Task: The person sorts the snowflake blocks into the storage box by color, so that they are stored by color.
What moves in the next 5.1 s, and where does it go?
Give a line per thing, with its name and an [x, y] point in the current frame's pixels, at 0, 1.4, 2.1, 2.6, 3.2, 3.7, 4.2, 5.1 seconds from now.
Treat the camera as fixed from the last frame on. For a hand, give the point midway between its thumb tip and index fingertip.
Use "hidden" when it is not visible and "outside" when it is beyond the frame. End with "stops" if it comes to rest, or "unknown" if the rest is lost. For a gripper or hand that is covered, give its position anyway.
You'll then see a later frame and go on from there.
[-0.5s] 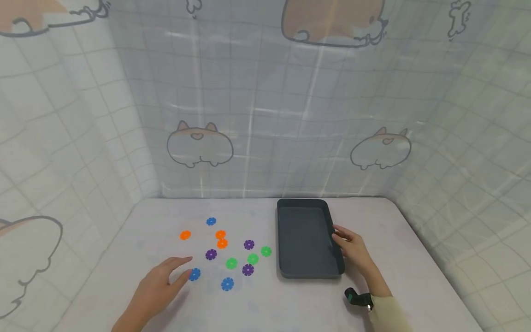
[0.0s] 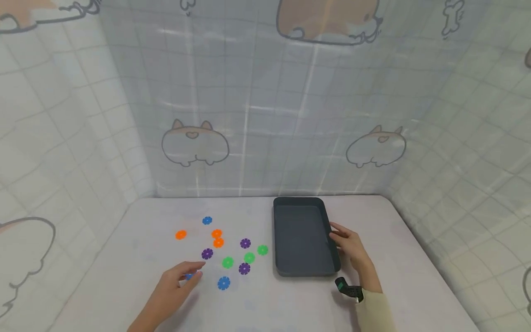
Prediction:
green snowflake block: [263, 250] [263, 250] [263, 250] [265, 248] [263, 249] [262, 245] [281, 226] [308, 205]
left hand: [196, 271] [247, 254] [259, 251] [261, 251] [258, 252] [259, 248] [275, 225] [300, 204]

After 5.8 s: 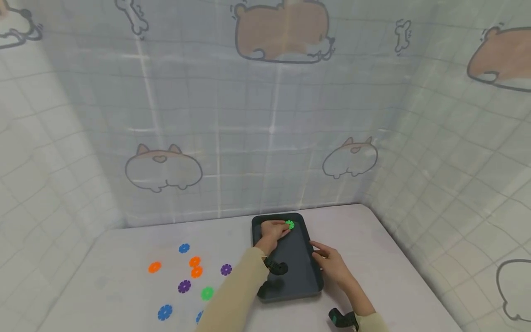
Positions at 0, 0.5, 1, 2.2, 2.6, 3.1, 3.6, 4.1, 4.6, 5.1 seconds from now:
left hand: [281, 225] [285, 226] [285, 226] [287, 227] [285, 226] [255, 242] [223, 269] [204, 289] [201, 298] [200, 294]

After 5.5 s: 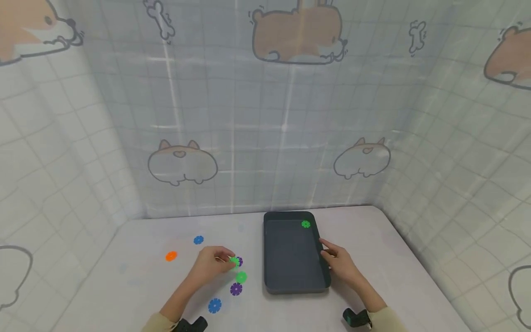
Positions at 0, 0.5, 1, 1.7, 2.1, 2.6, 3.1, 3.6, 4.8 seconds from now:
green snowflake block: [235, 262] [259, 243] [276, 230] [289, 225] [289, 224] [288, 223] [289, 223] [290, 223] [293, 225]
left hand: [227, 264] [251, 243] [269, 230] [281, 224] [281, 223] [281, 223] [282, 223] [283, 223] [286, 227]

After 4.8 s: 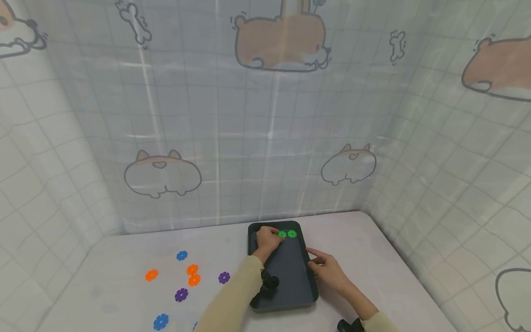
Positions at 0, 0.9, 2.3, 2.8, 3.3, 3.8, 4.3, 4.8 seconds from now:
green snowflake block: [228, 293] [228, 293] [228, 293] [228, 293] [227, 294] [228, 292] [241, 275] [243, 267]
left hand: [275, 236] [276, 235] [219, 282] [219, 296] [221, 299] [220, 297] [232, 278] [235, 267]

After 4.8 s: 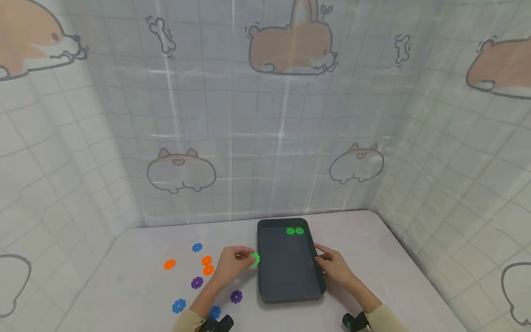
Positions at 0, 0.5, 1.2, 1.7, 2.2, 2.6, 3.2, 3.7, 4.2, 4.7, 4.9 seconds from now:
green snowflake block: [255, 258] [267, 244] [278, 227] [282, 222] [282, 227] stops
left hand: [248, 258] [258, 244] [270, 227] [274, 222] [273, 228] [274, 230] stops

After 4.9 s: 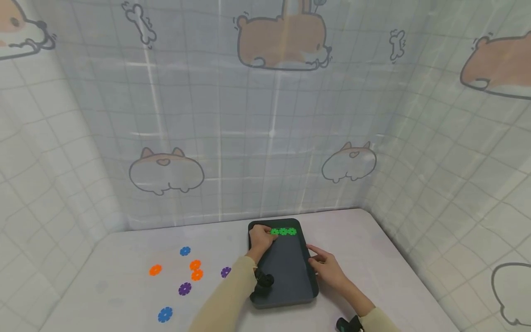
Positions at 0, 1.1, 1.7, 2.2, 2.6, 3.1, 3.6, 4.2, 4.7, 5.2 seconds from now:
left hand: [267, 234] [267, 233] [266, 231] [265, 235] [237, 248] [197, 265] [181, 270] stops

